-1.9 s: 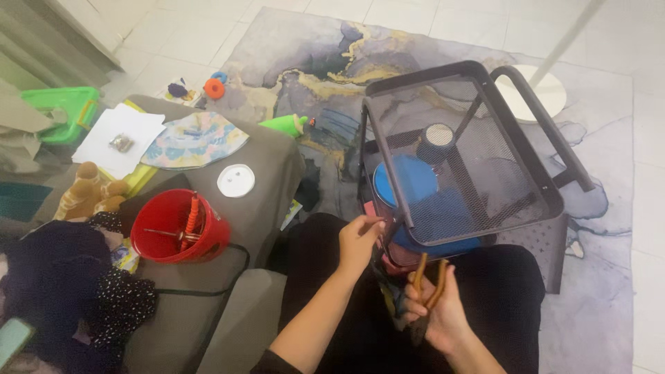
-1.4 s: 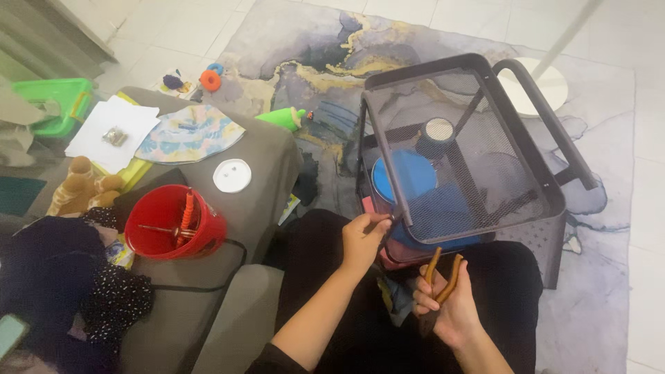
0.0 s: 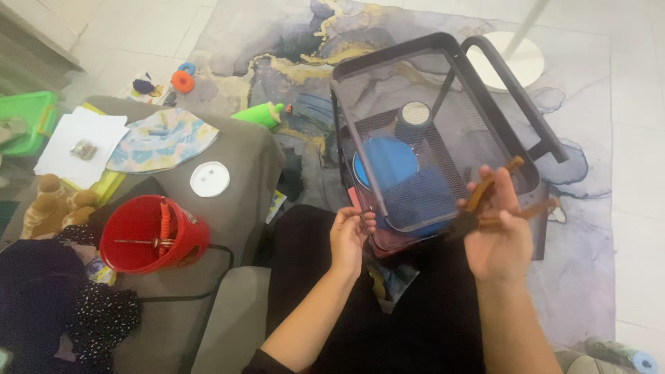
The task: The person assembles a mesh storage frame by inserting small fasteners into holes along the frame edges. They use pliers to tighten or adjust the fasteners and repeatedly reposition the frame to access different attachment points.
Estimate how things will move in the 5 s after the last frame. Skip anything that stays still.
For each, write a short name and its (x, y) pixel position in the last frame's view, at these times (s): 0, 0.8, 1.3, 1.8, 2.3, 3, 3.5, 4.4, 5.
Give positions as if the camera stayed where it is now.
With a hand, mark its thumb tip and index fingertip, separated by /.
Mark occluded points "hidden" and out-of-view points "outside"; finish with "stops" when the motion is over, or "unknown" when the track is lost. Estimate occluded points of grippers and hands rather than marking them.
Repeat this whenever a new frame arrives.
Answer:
orange-handled pliers: (488, 208) (401, 183) (394, 178) (392, 176) (392, 174) (395, 179) (395, 178) (401, 175) (399, 173)
black hex key: (361, 215) (358, 214) (363, 214) (363, 218) (365, 215) (370, 209) (366, 214) (361, 208) (368, 200)
left hand: (357, 216)/(358, 212) (360, 216)/(362, 215) (370, 224)/(367, 213) (370, 223)/(366, 213) (372, 226)/(367, 213) (378, 208)/(365, 208) (379, 229)/(372, 216) (362, 208)/(362, 204) (369, 201)/(366, 198)
right hand: (503, 212)/(497, 174) (404, 201)/(393, 160) (392, 188)/(401, 139) (396, 177)/(391, 160) (396, 178)/(392, 165) (398, 181)/(395, 167) (400, 181)/(396, 166) (407, 179)/(404, 167) (403, 176)/(400, 164)

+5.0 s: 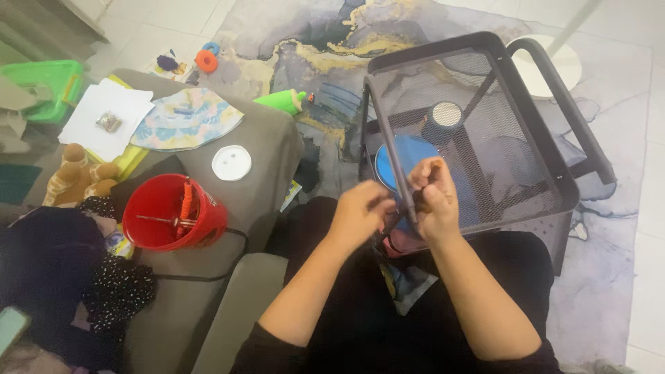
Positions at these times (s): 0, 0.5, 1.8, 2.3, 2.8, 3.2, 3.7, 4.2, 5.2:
black hex key: (387, 208) (381, 231) (381, 216) (394, 217) (387, 225) (389, 225) (389, 227) (387, 222) (390, 219)
left hand: (388, 208)/(384, 205) (391, 246)/(388, 237) (378, 200)/(379, 209) (390, 220)/(393, 211) (394, 232)/(386, 229) (399, 236)/(398, 231) (392, 239)/(386, 225) (385, 226)/(384, 218) (386, 211)/(384, 224)

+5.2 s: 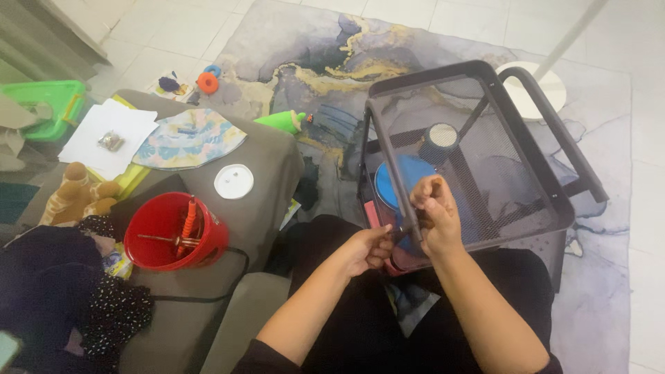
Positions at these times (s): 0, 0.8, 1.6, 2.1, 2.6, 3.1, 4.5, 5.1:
dark metal mesh storage cart: (467, 156) (467, 156) (467, 156) (473, 163) (468, 163) (466, 162) (470, 164) (472, 171)
orange-handled pliers: (425, 203) (424, 205) (422, 204) (423, 204) (418, 204) (419, 204) (434, 212) (640, 257)
black hex key: (392, 234) (384, 220) (397, 237) (385, 235) (390, 238) (391, 236) (386, 226) (456, 313)
left hand: (388, 226)/(386, 239) (391, 227)/(386, 222) (400, 238)/(397, 233) (380, 215)/(384, 212) (393, 230)/(388, 242) (394, 243)/(397, 235) (389, 234)/(391, 222) (473, 312)/(473, 294)
right hand: (427, 203)/(428, 194) (422, 205)/(426, 196) (418, 202)/(421, 195) (420, 202)/(424, 195) (410, 201)/(414, 195) (411, 201)/(416, 195) (435, 208)/(438, 191) outside

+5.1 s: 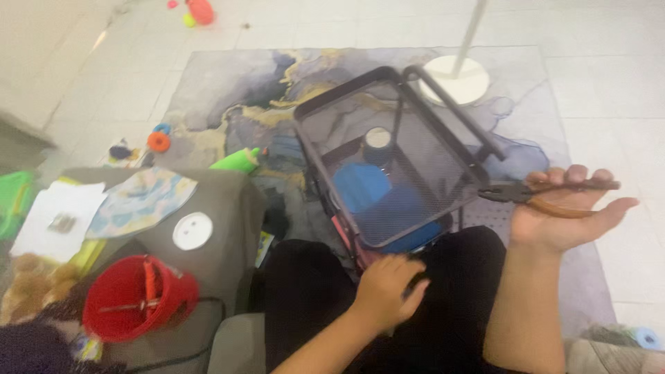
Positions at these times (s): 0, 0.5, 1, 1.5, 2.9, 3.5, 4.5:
dark metal mesh storage cart: (390, 158) (371, 154) (368, 167) stops
orange-handled pliers: (545, 196) (535, 203) (491, 188) (415, 212) (411, 206) (406, 206) (422, 196)
black hex key: (408, 292) hidden hidden hidden (482, 241) (443, 230) (447, 225)
left hand: (423, 287)/(418, 269) (434, 206)/(431, 203) (397, 252)/(402, 248) (430, 239)/(425, 201) (423, 198)/(433, 212) (411, 202)/(403, 198) (428, 204)/(424, 184)
right hand: (631, 209)/(589, 193) (631, 214)/(589, 186) (575, 164)/(515, 167) (426, 189)/(400, 200) (494, 223)/(493, 220) (445, 231)/(440, 227) (444, 225)/(441, 222)

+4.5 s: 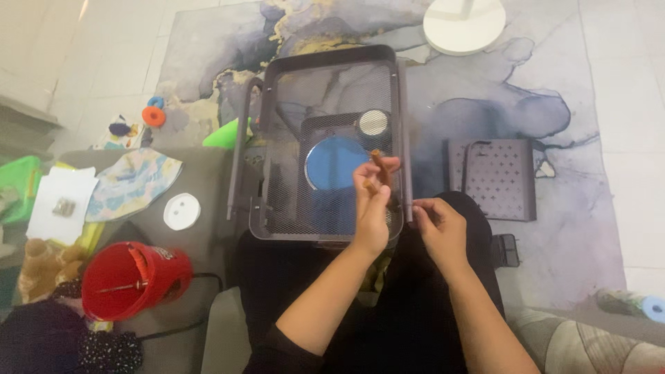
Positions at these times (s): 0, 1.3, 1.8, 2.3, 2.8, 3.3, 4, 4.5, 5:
orange-handled pliers: (379, 182) (398, 188) (401, 198) (392, 184) (391, 188) (390, 189) stops
black hex key: (419, 207) (424, 216) (427, 225) (420, 209) (425, 215) (422, 192) (418, 191) (417, 200) (416, 210)
left hand: (386, 190)/(381, 168) (409, 191)/(405, 165) (427, 190)/(409, 185) (408, 181)/(398, 180) (407, 182)/(397, 183) stops
right hand: (415, 207)/(413, 203) (424, 228)/(426, 204) (420, 235)/(422, 217) (420, 223)/(430, 211) (426, 243)/(424, 233) (421, 193)/(426, 185) (417, 178)/(419, 178) (420, 195)/(417, 180) (417, 213)/(420, 210)

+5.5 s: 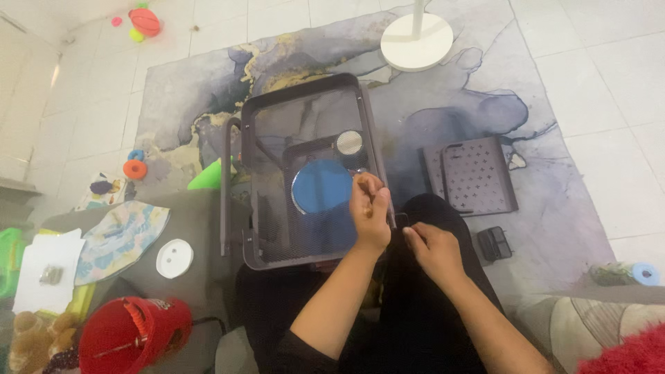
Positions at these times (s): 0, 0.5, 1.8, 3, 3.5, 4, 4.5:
dark metal mesh storage cart: (311, 172) (311, 172) (311, 172) (311, 172) (311, 172) (313, 176) (327, 165)
orange-handled pliers: (369, 198) (369, 202) (370, 201) (329, 191) (238, 280) (227, 250) (226, 191)
black hex key: (405, 220) (409, 222) (408, 218) (423, 203) (431, 160) (371, 143) hidden
left hand: (385, 193)/(376, 194) (386, 197)/(376, 195) (386, 196)/(376, 193) (344, 182)/(339, 183) (244, 268)/(230, 266) (231, 251)/(219, 247) (230, 187)/(219, 182)
right hand: (405, 229)/(410, 239) (413, 238)/(413, 233) (401, 234)/(406, 217) (410, 214)/(421, 212) (406, 173)/(417, 162) (380, 152)/(372, 146) (369, 171)/(367, 161)

